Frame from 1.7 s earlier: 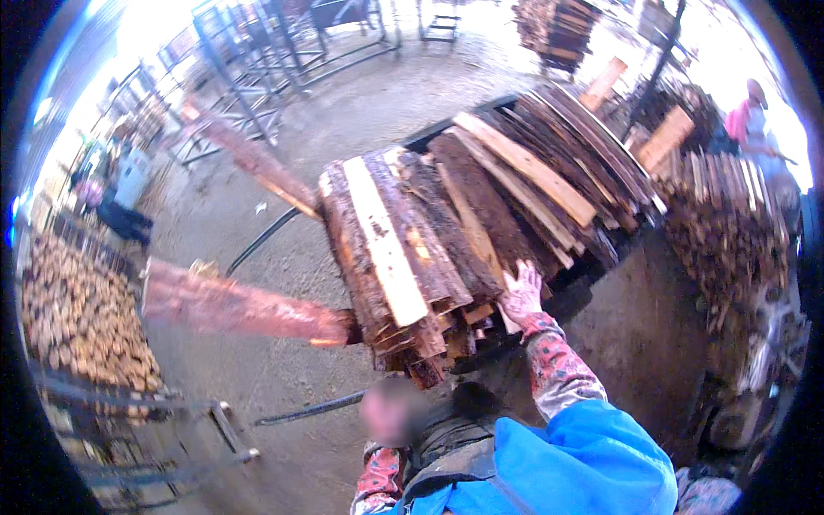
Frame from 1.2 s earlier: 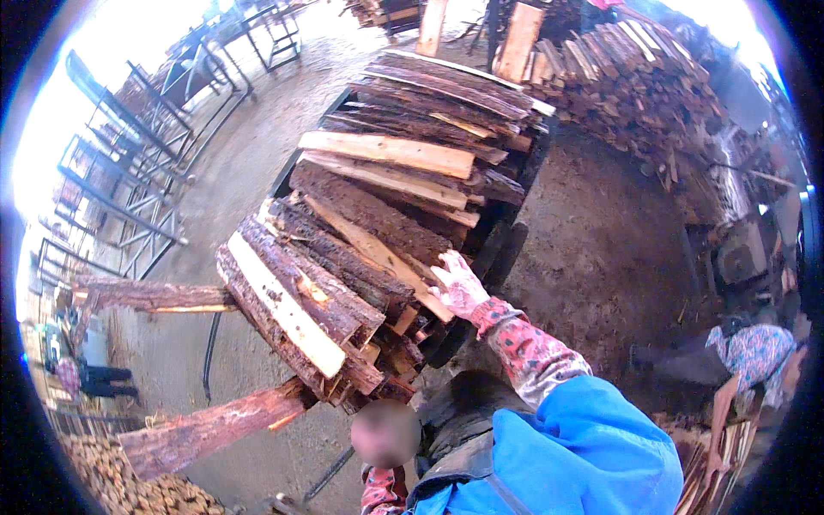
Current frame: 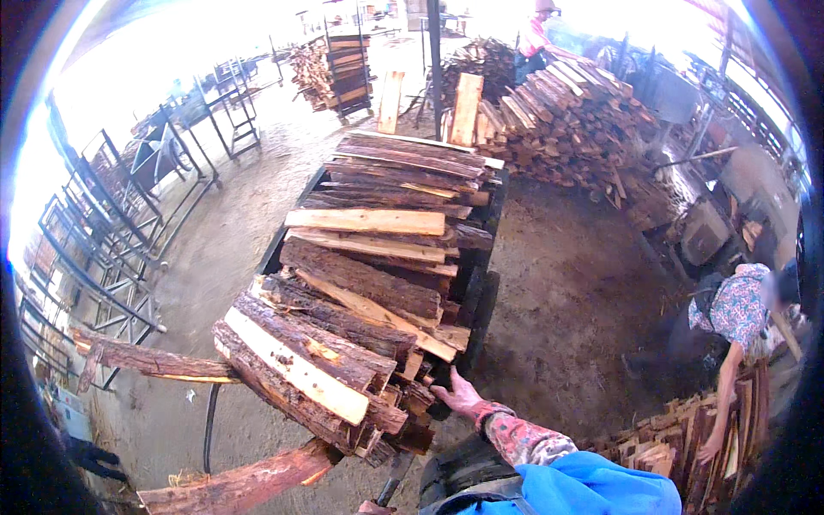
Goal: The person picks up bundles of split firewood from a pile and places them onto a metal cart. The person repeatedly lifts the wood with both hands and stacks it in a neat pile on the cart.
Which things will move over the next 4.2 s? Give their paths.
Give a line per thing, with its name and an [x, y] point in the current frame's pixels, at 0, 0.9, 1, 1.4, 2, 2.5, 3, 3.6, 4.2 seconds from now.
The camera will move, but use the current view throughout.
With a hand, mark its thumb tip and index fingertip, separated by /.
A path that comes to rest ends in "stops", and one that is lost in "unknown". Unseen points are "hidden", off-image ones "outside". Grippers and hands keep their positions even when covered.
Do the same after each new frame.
left hand: [398, 507]/[387, 505] [400, 510]/[395, 509] [402, 511]/[396, 511] [408, 513]/outside [411, 499]/[400, 498] [458, 427]/[450, 428] [516, 331]/[512, 335] [574, 302]/[566, 303] [610, 227]/[608, 230]
right hand: [435, 387]/[455, 364] [435, 387]/[457, 360] [438, 385]/[459, 357] [447, 383]/[461, 356] [541, 406]/[545, 405] [578, 376]/[580, 379] [620, 370]/[616, 379] [660, 332]/[661, 337] [677, 287]/[676, 292]

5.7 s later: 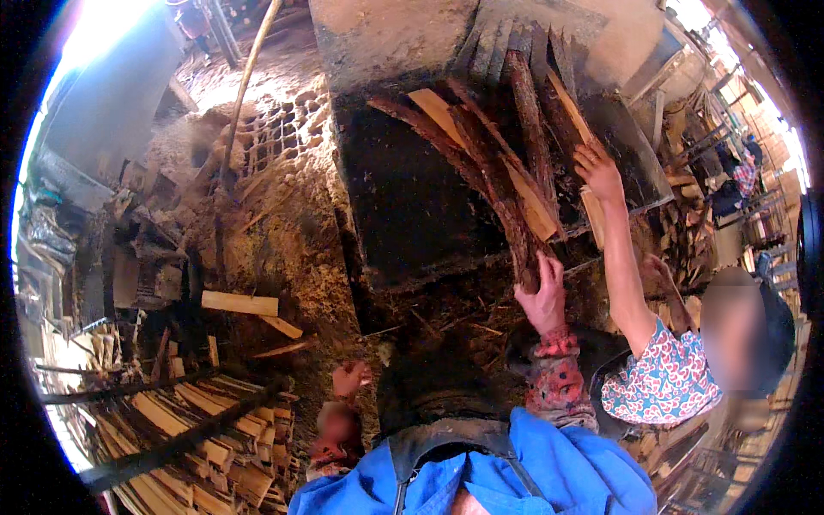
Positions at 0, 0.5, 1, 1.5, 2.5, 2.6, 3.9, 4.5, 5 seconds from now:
bundle of bark-covered wood slabs: [487, 174] [483, 168] [483, 168] [483, 168] [483, 168] [483, 168] [469, 173] [428, 224] [441, 234]
long tan wood slat: [496, 139] [499, 131] [466, 118] [466, 118] [466, 118] [466, 118] hidden hidden hidden
narrow rough bark slab: [532, 129] [532, 129] [537, 116] [502, 177] [502, 177] [502, 177] hidden hidden hidden
pale wood slat: hidden hidden [601, 195] [597, 191] [535, 164] [535, 164] [495, 145] [458, 205] [471, 202]
left hand: [361, 365]/[364, 368] [386, 326]/[387, 321] [427, 325]/[423, 319] [434, 304]/[429, 300] [473, 261]/[462, 251] [474, 261]/[463, 252] [469, 231]/[449, 217] [414, 297]/[403, 290] [438, 274]/[415, 255]
right hand: [523, 285]/[544, 251] [535, 222]/[548, 208] [552, 175]/[569, 160] [575, 196]/[588, 185] [568, 217]/[578, 191] [568, 218]/[577, 192] [494, 193]/[511, 177] [449, 269]/[475, 235] [474, 252]/[467, 256]

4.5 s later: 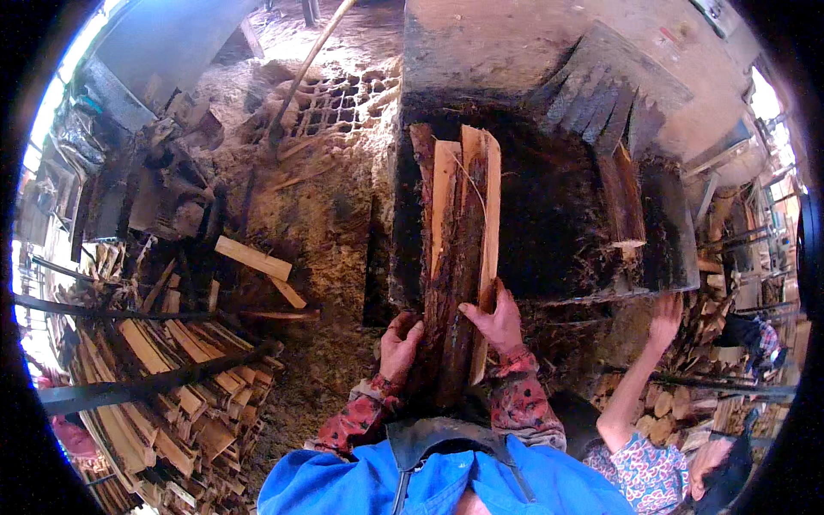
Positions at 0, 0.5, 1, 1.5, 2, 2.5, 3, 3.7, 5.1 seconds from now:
bundle of bark-covered wood slabs: [457, 257] [468, 271] [456, 270] [461, 241] [459, 221] [464, 211] [467, 211] [457, 216] [449, 217]
pale wood slat: [489, 245] [503, 244] [494, 239] [492, 230] [473, 216] [471, 217] [474, 218] [470, 222] hidden
reddish bark slab with pale streak: [622, 200] [622, 200] [622, 200] [622, 200] [622, 200] [516, 203] [521, 214] [528, 223] [469, 217]
left hand: [423, 322]/[414, 311] [454, 311]/[437, 284] [430, 284]/[429, 273] [440, 247]/[440, 240] [443, 229]/[442, 227] [469, 243]/[442, 226] [471, 242]/[441, 225] [467, 242]/[435, 225] [453, 238]/[432, 224]
right hand: [464, 306]/[497, 278] [492, 295]/[484, 295] [469, 303]/[475, 284] [472, 265]/[492, 251] [463, 245]/[492, 225] [520, 285]/[538, 268] [518, 301]/[539, 281] [542, 304]/[551, 289] [531, 291]/[549, 272]

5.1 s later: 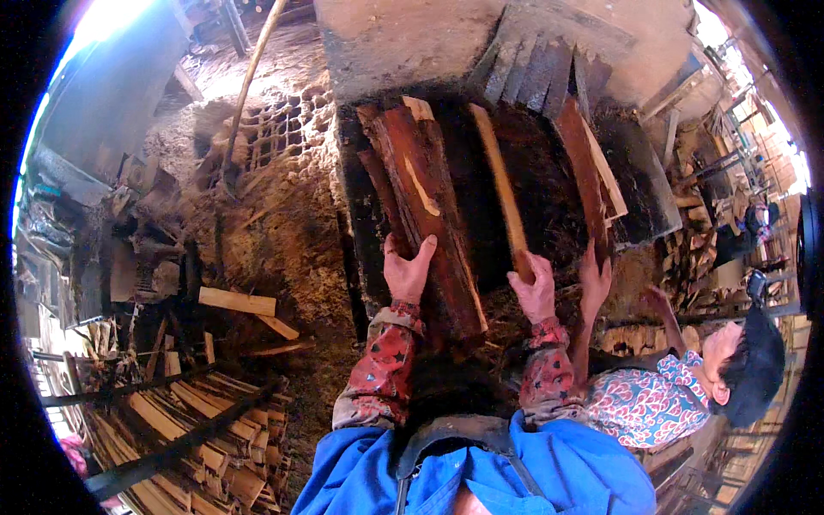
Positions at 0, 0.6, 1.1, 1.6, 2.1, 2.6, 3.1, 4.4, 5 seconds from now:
thin pale-edged wood slat: [502, 191] [466, 195] [466, 195] [466, 195] hidden hidden hidden hidden hidden
narrow reddish bark slab: [586, 174] [586, 174] [552, 192] [534, 228] [464, 185] [466, 188] [465, 191] [502, 206] [502, 206]
left hand: [423, 240]/[399, 230] [431, 237]/[395, 229] [425, 234]/[398, 223] [435, 226]/[410, 220] stops
right hand: [512, 274]/[526, 251] [511, 271]/[519, 253] [535, 262]/[558, 241] [535, 290]/[551, 261] [477, 242]/[483, 231] [481, 240]/[486, 228] [482, 243]/[486, 230] [461, 289]/[478, 262] [461, 275]/[470, 251]

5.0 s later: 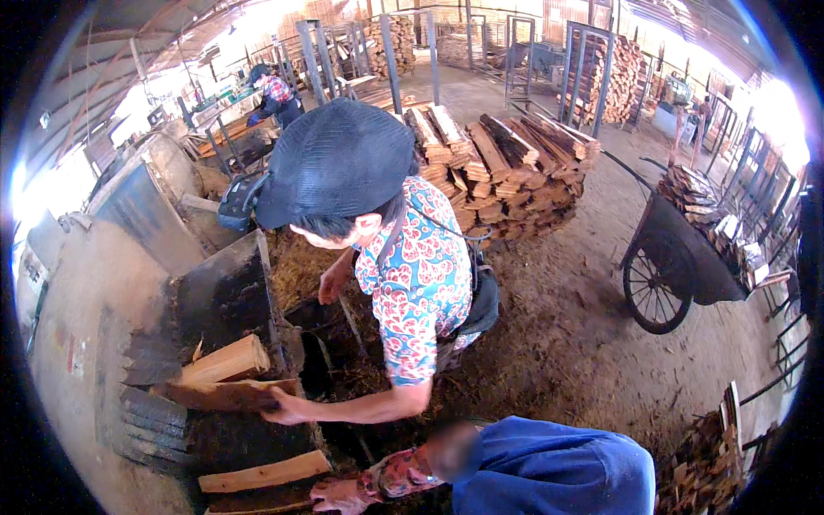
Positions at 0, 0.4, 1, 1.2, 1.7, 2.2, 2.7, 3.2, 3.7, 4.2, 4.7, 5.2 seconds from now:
pale knotty plank: [264, 474] [264, 474] [269, 489] [271, 478] [271, 478] [248, 483] [249, 479] [250, 478] [253, 484] [249, 477] stops
dark bark slab with pale edge: [229, 394] [229, 394] [229, 394] [251, 485] [253, 491] outside stops
broad rough bark slab: hidden hidden hidden hidden hidden hidden hidden hidden [226, 474] [254, 454] [255, 472] [274, 496]
right hand: outside/[316, 508] [339, 514]/[321, 500] [327, 491]/[301, 476] [320, 444]/[298, 423] [319, 445]/[302, 428] [301, 494]/[288, 485] [304, 490]/[292, 481] [305, 489]/[293, 479] [305, 492]/[288, 484] [310, 434]/[287, 428] [291, 461]/[280, 458] [298, 493]/[283, 486]

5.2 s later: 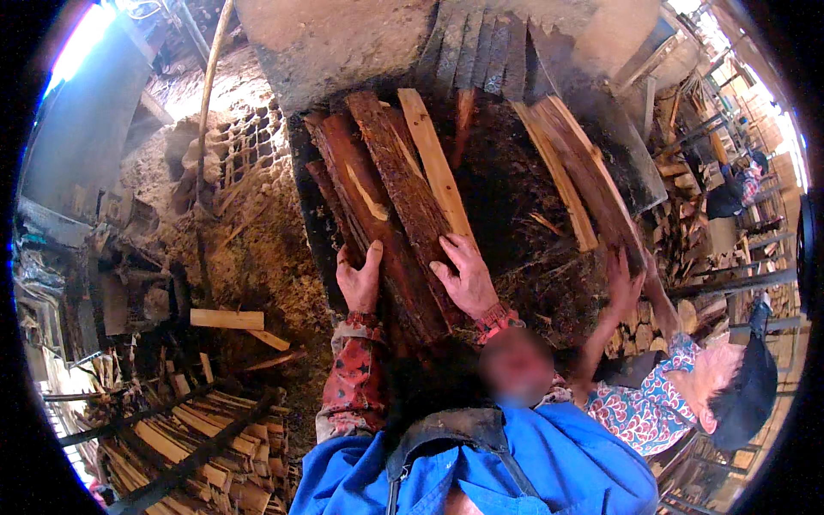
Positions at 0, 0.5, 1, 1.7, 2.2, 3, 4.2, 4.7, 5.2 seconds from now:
long pale wood strip: [559, 178] [549, 170] [551, 213] [436, 208] [453, 196] stops
short tapered wood piece: [463, 126] [463, 126] [463, 126] [463, 126] [462, 115] [411, 192] [410, 217] stops
right hand: [438, 264]/[445, 243] [570, 227]/[584, 217] [555, 259]/[564, 255] [467, 238]/[470, 234] [447, 138]/[468, 118] [437, 256]/[440, 224] [481, 257]/[486, 239] [492, 255]/[500, 237] [487, 224]/[492, 210]

